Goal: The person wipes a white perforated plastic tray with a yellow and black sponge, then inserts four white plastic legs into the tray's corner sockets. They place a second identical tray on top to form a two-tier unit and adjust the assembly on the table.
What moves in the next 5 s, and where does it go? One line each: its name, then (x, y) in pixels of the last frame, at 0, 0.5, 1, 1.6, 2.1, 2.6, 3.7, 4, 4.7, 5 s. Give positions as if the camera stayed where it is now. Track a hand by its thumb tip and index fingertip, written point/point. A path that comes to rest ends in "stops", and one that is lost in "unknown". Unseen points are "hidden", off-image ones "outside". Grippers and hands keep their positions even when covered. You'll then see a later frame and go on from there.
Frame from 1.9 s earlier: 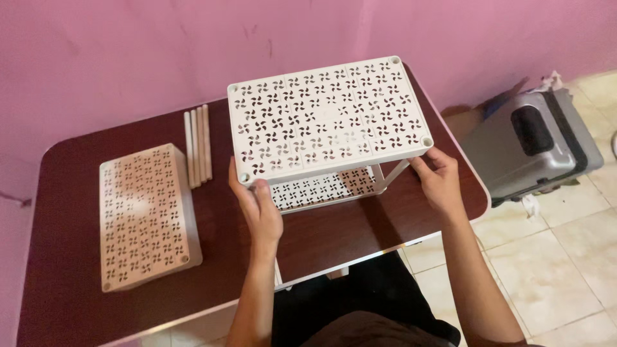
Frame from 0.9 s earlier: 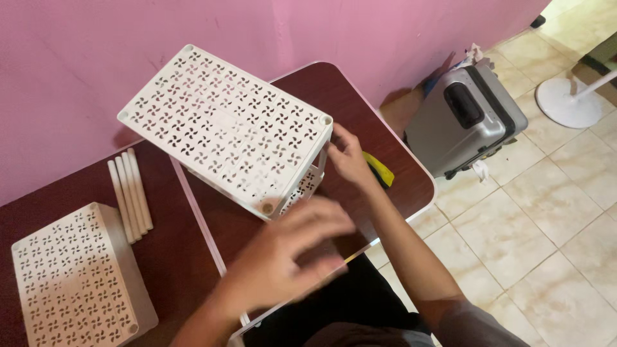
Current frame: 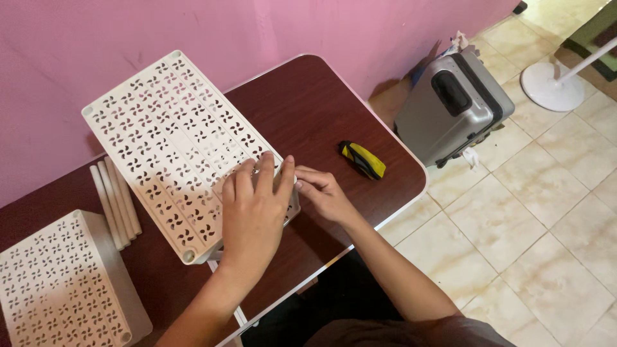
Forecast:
white two-tier plastic rack: (193, 159) (189, 158) (188, 156) (189, 156) (195, 157) (197, 146) (202, 158) (199, 157) (203, 155) (205, 155)
left hand: (275, 195)/(287, 158) (272, 194)/(284, 161) (280, 198)/(286, 162) (280, 199)/(284, 162) (275, 191)/(279, 160) (271, 194)/(269, 164) (178, 226)/(154, 207) (180, 231)/(155, 210) (180, 226)/(150, 210) (180, 225)/(164, 209)
right hand: (296, 185)/(286, 175) (290, 190)/(283, 166) (290, 195)/(283, 174) (290, 191)/(283, 175) (291, 191)/(284, 175) (288, 191)/(281, 177) (289, 162)/(273, 174) (284, 163)/(266, 173) (282, 158)/(267, 163) (290, 141)/(274, 148)

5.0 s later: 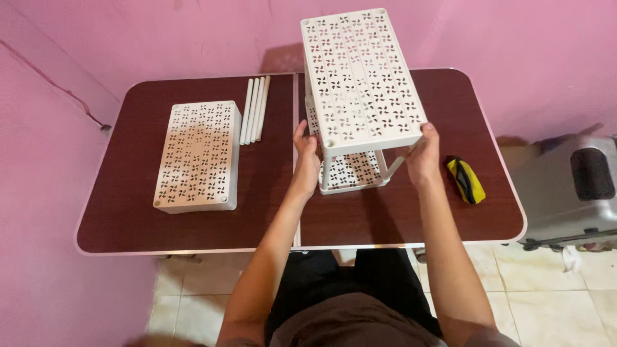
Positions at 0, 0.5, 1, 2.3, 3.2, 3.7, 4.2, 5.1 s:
white two-tier plastic rack: (359, 99) (395, 109) (383, 110) (398, 110) (379, 106) (375, 103) (358, 104) (362, 111)
left hand: (311, 138)/(302, 122) (301, 78)/(294, 69) (302, 85)/(300, 69) (337, 119)/(326, 97) (332, 139)/(315, 113) (331, 140)/(312, 116) (322, 149)/(309, 129) (322, 202)/(320, 187)
right hand: (430, 125)/(408, 125) (475, 159)/(487, 147) (441, 162)/(461, 144) (434, 159)/(417, 154) (422, 148)/(410, 149) (421, 145)/(409, 140) (417, 138)/(402, 134) (382, 178)/(384, 172)

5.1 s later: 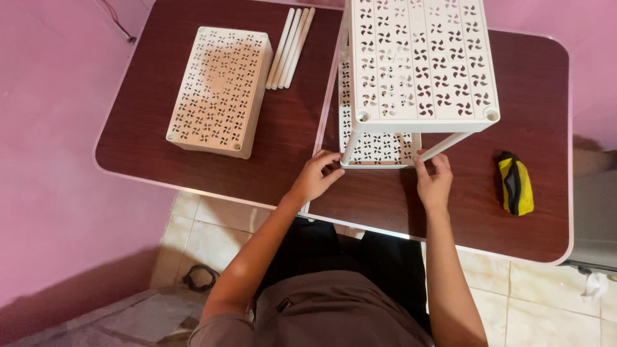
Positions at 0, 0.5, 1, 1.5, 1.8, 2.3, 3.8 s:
white two-tier plastic rack: (415, 75) (438, 53) (455, 52) (458, 46) (439, 48) stops
white perforated plastic tray: (219, 89) (219, 89) (219, 89) (219, 89) (219, 89) (213, 93) (356, 155)
left hand: (343, 173)/(345, 156) (381, 169)/(389, 150) (337, 83)/(321, 49) (348, 89)/(346, 80) (257, 107)/(253, 96) (174, 127)/(176, 124) (297, 162)/(288, 137)
right hand: (417, 159)/(421, 153) (398, 155)/(417, 141) (444, 145)/(445, 134) (469, 128)/(485, 114) (397, 151)/(405, 152) (236, 136)/(251, 125) (409, 137)/(407, 135)

